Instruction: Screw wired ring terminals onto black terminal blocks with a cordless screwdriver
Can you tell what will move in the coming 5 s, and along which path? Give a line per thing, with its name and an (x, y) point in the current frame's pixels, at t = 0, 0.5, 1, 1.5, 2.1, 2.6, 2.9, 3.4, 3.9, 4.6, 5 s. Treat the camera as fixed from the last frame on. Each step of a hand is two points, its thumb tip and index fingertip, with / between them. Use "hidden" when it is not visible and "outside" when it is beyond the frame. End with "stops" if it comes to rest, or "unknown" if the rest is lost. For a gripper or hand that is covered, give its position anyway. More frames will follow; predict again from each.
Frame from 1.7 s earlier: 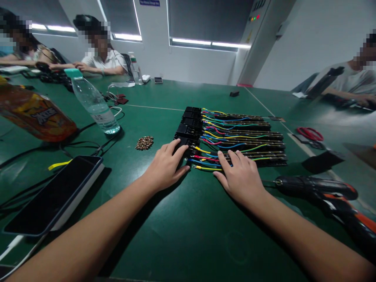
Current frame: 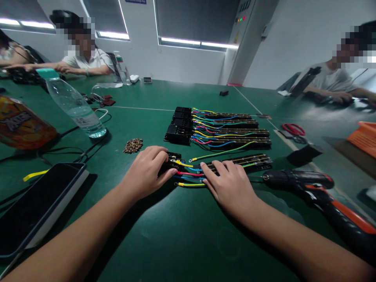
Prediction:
left hand: (174, 169)/(168, 163) (176, 173)/(170, 161) (177, 176)/(172, 162) (176, 176)/(173, 163) (175, 177)/(171, 163) (174, 177)/(171, 163) (173, 174)/(171, 163) stops
right hand: (207, 178)/(202, 164) (205, 182)/(202, 169) (195, 184)/(195, 172) (184, 175)/(185, 173) (186, 171)/(186, 174) (187, 166)/(184, 164) (186, 166)/(189, 168) (178, 183)/(186, 182) (179, 182)/(187, 182) (182, 178)/(189, 182) (183, 179)/(191, 181)

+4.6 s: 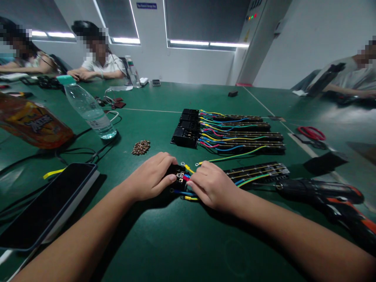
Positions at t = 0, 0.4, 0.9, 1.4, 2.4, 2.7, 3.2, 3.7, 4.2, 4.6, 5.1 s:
left hand: (176, 177)/(177, 168) (178, 178)/(179, 169) (177, 178)/(178, 167) (176, 177)/(178, 167) (166, 168)/(173, 165) (164, 166)/(170, 164) (150, 154)/(154, 154) (150, 152)/(145, 145) (146, 152)/(145, 152) (147, 152)/(145, 152) (147, 148)/(146, 149)

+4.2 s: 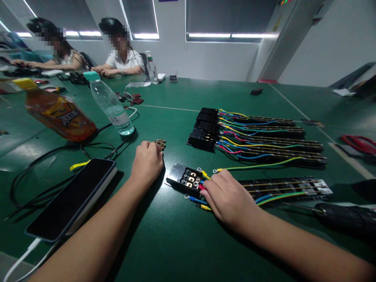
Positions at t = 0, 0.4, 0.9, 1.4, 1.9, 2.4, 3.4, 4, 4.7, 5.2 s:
black terminal block assembly with colored wires: (245, 187) (245, 188) (246, 189) (249, 192) stops
small brass screw: hidden hidden hidden hidden (193, 172) (196, 175) (198, 182) stops
left hand: (162, 152)/(160, 151) (163, 152)/(161, 152) (164, 149)/(163, 149) (181, 163)/(187, 159) (192, 173)/(193, 171) (193, 177)/(197, 174) (195, 182)/(198, 182) (195, 182)/(198, 184) (196, 184)/(200, 185) (196, 183)/(199, 179)

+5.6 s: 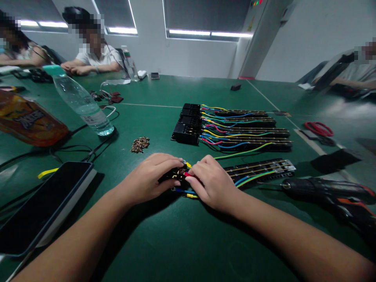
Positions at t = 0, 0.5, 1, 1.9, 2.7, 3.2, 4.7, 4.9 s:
left hand: (178, 181)/(184, 167) (178, 179)/(182, 175) (176, 178)/(180, 178) stops

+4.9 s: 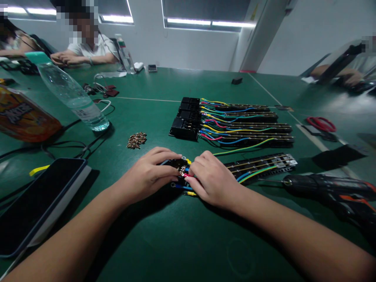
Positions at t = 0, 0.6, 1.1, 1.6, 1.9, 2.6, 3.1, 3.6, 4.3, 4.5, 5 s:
black and orange cordless screwdriver: (344, 197) (344, 197) (344, 197) (344, 197) (344, 197) (344, 197) (346, 199) (331, 203) (311, 209) (315, 212) (358, 203)
left hand: (175, 176)/(180, 174) (175, 176)/(180, 175) (175, 177)/(180, 174) (173, 177)/(179, 176) (176, 175)/(180, 178) (178, 172)/(184, 173) (177, 173)/(184, 173) (178, 173)/(186, 174) (180, 173)/(187, 174) (182, 172)/(189, 174) (187, 163)/(194, 165)
right hand: (186, 178)/(192, 177) (187, 178)/(192, 178) (188, 179)/(193, 179) (188, 179)/(194, 179) (189, 179)/(194, 178) (217, 194)/(216, 182) (355, 213)/(362, 218) unknown

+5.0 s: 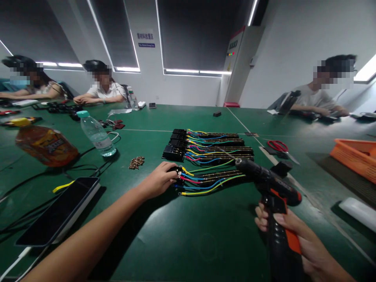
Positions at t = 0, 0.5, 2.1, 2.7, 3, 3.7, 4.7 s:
black terminal block assembly with colored wires: (209, 179) (209, 170) (203, 173) (200, 175) (200, 175) (201, 177) (206, 174)
black and orange cordless screwdriver: (275, 197) (261, 181) (217, 171) (211, 166) (209, 164) hidden (212, 217)
left hand: (174, 179)/(179, 180) (179, 169)/(183, 171) (180, 173)/(183, 173) (179, 174)/(184, 173) (179, 175)/(182, 167) (182, 178)/(183, 166) (182, 180)/(184, 168)
right hand: (273, 212)/(265, 207) (259, 176)/(236, 172) (199, 166)/(195, 169) (184, 167)/(188, 161) (184, 169)/(188, 153) unknown

